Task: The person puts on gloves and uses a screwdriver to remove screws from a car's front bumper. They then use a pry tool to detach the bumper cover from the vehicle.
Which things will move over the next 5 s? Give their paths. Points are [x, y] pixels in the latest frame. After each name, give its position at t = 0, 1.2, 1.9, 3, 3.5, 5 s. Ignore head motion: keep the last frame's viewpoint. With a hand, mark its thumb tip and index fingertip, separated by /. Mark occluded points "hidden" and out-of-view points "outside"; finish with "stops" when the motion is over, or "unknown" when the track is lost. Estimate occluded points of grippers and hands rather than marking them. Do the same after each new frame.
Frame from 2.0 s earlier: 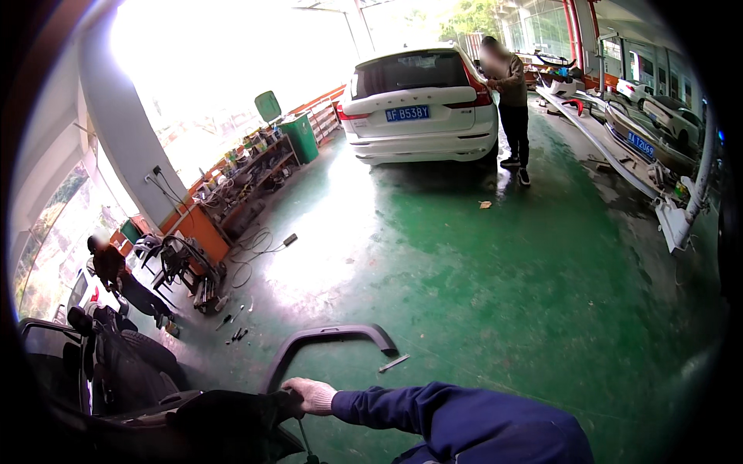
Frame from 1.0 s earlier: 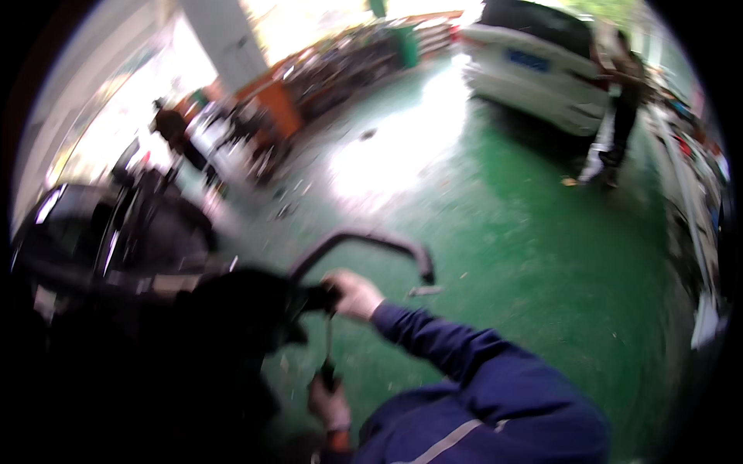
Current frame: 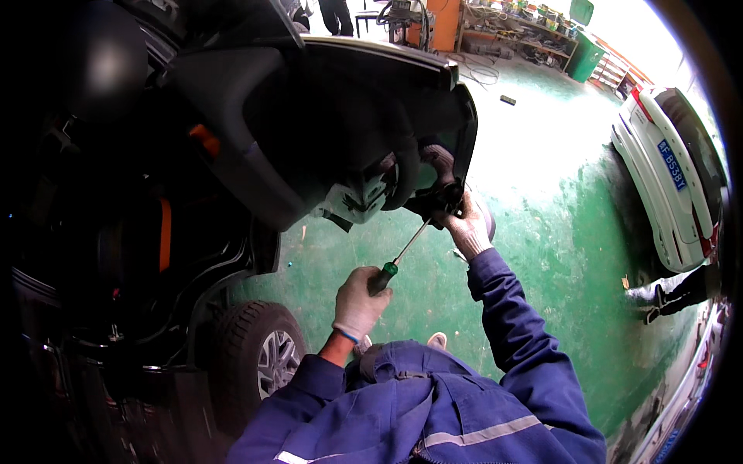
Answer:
green-handled screwdriver: [395, 263] [396, 263] [387, 258] [385, 262] [380, 256] [378, 260]
black car door: [319, 125] [322, 125] [302, 145] [306, 143] [305, 137] [300, 138]
left hand: [388, 285]/[378, 273] [388, 286]/[380, 266] [381, 284]/[373, 266] [370, 290]/[363, 268] [365, 287]/[358, 271] [366, 292]/[366, 285]

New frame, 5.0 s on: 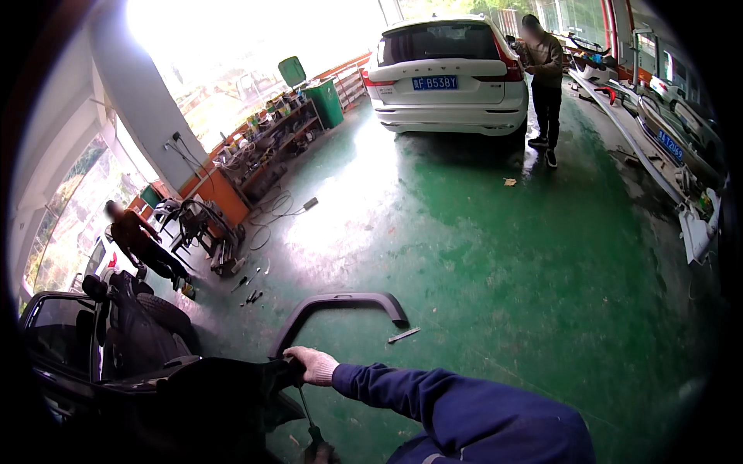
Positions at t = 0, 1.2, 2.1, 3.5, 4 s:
black car door: [192, 404] [193, 403] [195, 405] [189, 399] [204, 379]
left hand: [327, 447]/[325, 443] [329, 449]/[315, 447] [332, 449]/[342, 451] [327, 441]/[304, 435] [334, 449]/[311, 445]
right hand: [299, 377]/[286, 353] [298, 378]/[288, 353] [298, 381]/[286, 353] [298, 365]/[291, 341] [312, 374]/[297, 340]

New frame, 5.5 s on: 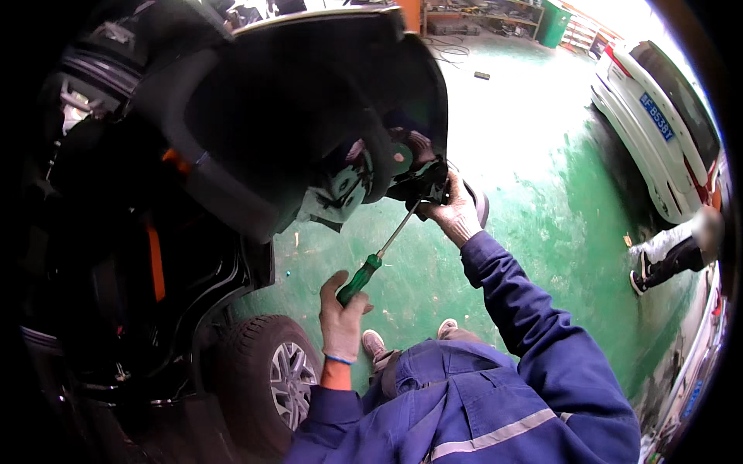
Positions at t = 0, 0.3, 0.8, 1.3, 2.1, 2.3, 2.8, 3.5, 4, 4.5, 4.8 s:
green-handled screwdriver: [378, 255] [376, 256] [378, 260] [373, 257] [371, 261] [371, 261] [369, 258] [360, 259] [359, 257] [365, 259] [358, 258]
black car door: [296, 116] [284, 126] [283, 134] [279, 141] [276, 146] [275, 146] [272, 149] [276, 160] stops
left hand: [359, 289]/[346, 274] [350, 289]/[350, 287] [352, 293]/[352, 290] [341, 287]/[345, 292] [360, 300]/[340, 289] [349, 293]/[342, 290] [337, 288]/[340, 290] [339, 295]/[334, 291] [334, 298]/[333, 295] [340, 297]/[333, 294] [340, 299]/[327, 290]
right hand: [415, 206]/[432, 170] [413, 207]/[428, 172] [411, 206]/[430, 173] [408, 205]/[427, 173] [406, 205]/[424, 174] [407, 206]/[426, 173] [405, 208]/[425, 174] [399, 208]/[419, 174] stops

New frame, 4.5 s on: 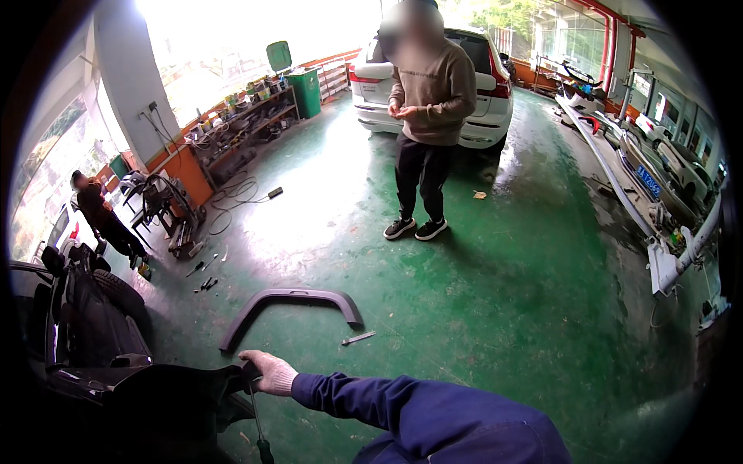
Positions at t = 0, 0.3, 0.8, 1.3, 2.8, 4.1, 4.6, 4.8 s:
black car door: [157, 408] [155, 411] [142, 423] [149, 409] stops
right hand: [250, 388]/[241, 354] [250, 389]/[241, 356] [245, 385]/[239, 359] [250, 390]/[243, 358] [264, 384]/[270, 378] [260, 386]/[257, 381] stops

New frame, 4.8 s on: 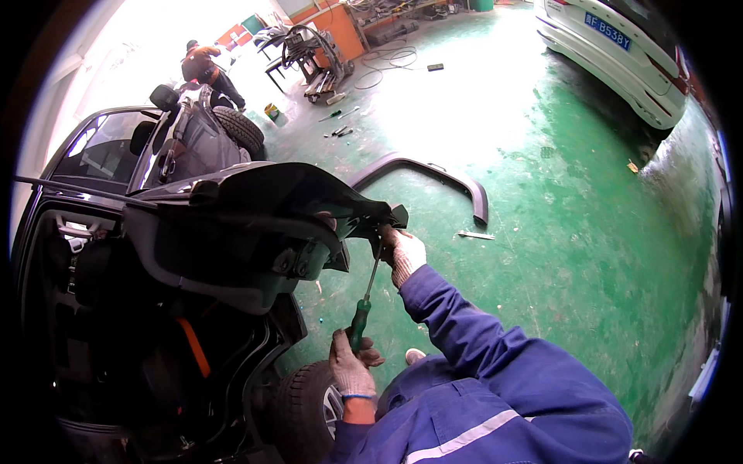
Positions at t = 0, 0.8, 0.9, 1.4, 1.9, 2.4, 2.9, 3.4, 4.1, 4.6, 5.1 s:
green-handled screwdriver: [366, 298] [365, 314] [366, 315] [354, 338] [346, 350] [333, 360] [306, 353] [303, 358] [383, 370] [372, 377] [370, 365]
black car door: [244, 232] [248, 216] [253, 211] [265, 197] [271, 185] [271, 185] [271, 185] [271, 185] [271, 185] [271, 185] [257, 219]
small black plastic trim piece: [380, 245] [385, 244] [388, 242] [419, 243] [421, 266] [355, 298] hidden hidden hidden hidden hidden
left hand: [337, 332]/[354, 330] [333, 345]/[350, 343] [332, 346]/[349, 345] [329, 366]/[345, 366] [340, 374]/[341, 374] [338, 382]/[347, 379] [307, 375]/[317, 376] [315, 378]/[316, 376] [390, 391]/[391, 392] [375, 397]/[377, 401] [372, 386]/[375, 391]
right hand: [384, 226]/[381, 230] [389, 222]/[386, 224] [391, 220]/[386, 221] [423, 225]/[422, 231] [429, 279]/[426, 275] [352, 308]/[353, 305] [261, 275]/[261, 273] [319, 333]/[324, 333] [424, 284]/[423, 281] [405, 257]/[426, 234] [394, 230]/[407, 194]

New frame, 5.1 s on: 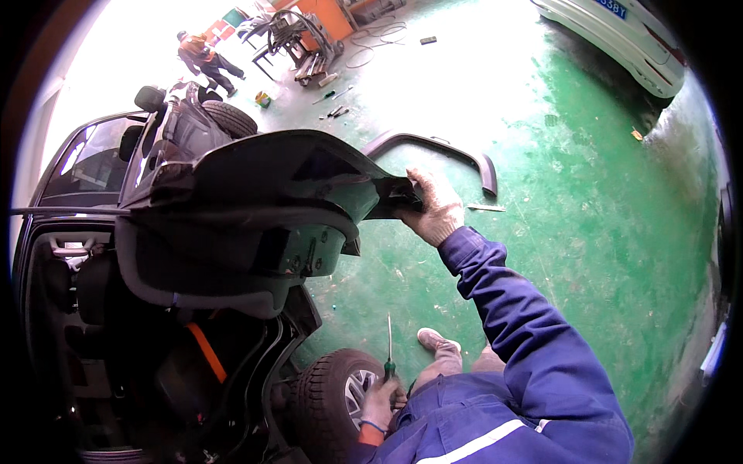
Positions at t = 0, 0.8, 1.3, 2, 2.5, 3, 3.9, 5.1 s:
black car door: [250, 218] [221, 224] [251, 213] [234, 242] stops
left hand: [395, 381]/[398, 385] [386, 388]/[388, 391] [381, 389]/[383, 394] [377, 386]/[379, 390] stops
right hand: [400, 211]/[410, 169] [407, 220]/[433, 189] [408, 224]/[416, 211] [405, 224]/[414, 210] [402, 222]/[413, 209] [403, 214]/[428, 177] [391, 215]/[419, 178] [395, 217]/[421, 176]

